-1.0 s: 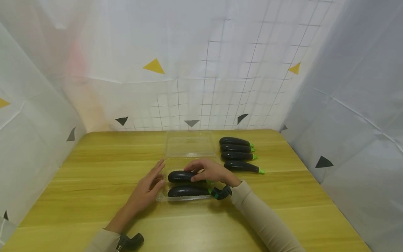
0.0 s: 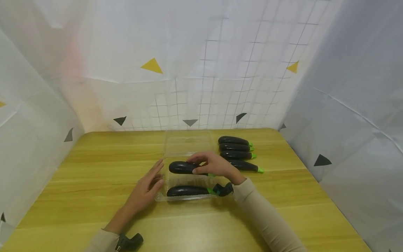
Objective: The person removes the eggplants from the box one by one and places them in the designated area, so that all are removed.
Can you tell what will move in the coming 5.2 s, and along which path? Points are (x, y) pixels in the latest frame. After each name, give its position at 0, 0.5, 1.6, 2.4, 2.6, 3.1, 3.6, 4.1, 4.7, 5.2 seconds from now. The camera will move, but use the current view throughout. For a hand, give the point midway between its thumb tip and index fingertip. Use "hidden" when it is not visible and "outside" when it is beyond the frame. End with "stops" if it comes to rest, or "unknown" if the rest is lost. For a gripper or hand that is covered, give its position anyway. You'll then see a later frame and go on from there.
dark purple eggplant: (189, 168) (191, 165) (196, 161) (202, 160) (205, 160) (212, 161) (218, 162) (225, 162) (232, 164) (237, 166)
right hand: (193, 167) (195, 164) (201, 160) (208, 160) (211, 160) (218, 161) (223, 162) (230, 162) (238, 164) (243, 167)

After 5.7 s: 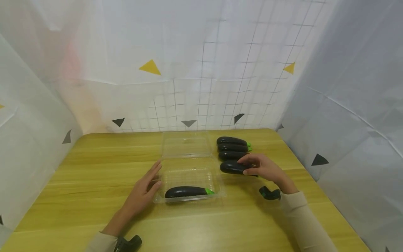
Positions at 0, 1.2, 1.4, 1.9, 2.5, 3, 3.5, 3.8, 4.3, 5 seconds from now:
right hand: (244, 168) (246, 172) (247, 173) (248, 173) (248, 172) (246, 169) (236, 161) (228, 159) (209, 159) (194, 168)

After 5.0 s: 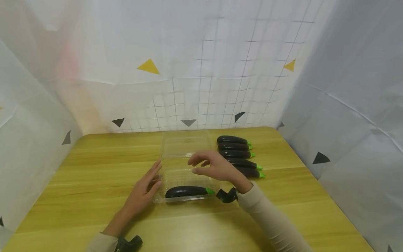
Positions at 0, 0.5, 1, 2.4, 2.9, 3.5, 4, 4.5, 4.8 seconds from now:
dark purple eggplant: (187, 192) (187, 192) (188, 191) (186, 185) (187, 183) (191, 177) (197, 176) (204, 173) (207, 173)
right hand: (194, 168) (189, 180) (185, 188) (186, 184) (187, 182) (192, 175) (198, 175) (205, 173) (209, 173)

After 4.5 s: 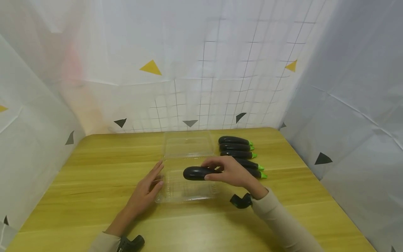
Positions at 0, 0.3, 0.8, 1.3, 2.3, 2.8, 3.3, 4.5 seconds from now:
dark purple eggplant: (205, 174) (209, 174) (215, 173) (221, 174) (231, 174) (237, 174) (242, 173) (247, 177)
right hand: (207, 174) (211, 174) (216, 173) (223, 174) (233, 174) (240, 174) (245, 172) (250, 176)

